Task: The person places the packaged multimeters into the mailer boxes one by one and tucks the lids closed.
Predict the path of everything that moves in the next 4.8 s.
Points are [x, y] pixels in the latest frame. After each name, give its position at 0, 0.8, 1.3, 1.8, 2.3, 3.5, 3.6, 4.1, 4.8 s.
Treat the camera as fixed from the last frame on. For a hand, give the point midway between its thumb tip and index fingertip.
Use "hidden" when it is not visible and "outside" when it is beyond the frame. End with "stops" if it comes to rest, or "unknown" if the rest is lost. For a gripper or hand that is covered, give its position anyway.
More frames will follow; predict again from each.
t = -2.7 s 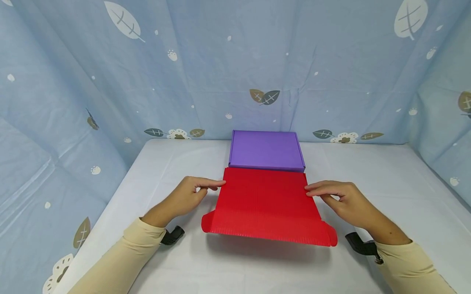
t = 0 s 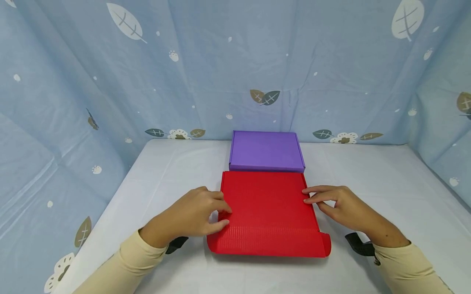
left hand: [225, 222] [231, 244] [226, 235] [226, 235] [226, 234] [221, 233] [221, 232] [221, 231] [224, 228]
right hand: [311, 206] [310, 206] [309, 206] [303, 216] [293, 237] [303, 244] [303, 245] [302, 244] [298, 240]

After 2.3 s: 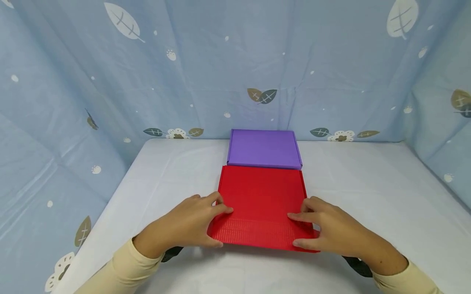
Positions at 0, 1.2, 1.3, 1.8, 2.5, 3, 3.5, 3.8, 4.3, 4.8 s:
left hand: [225, 232] [220, 230] [219, 229] [220, 229] [223, 226] [222, 223] [224, 219] stops
right hand: [290, 234] [301, 241] [301, 241] [299, 241] [296, 237] [297, 226] stops

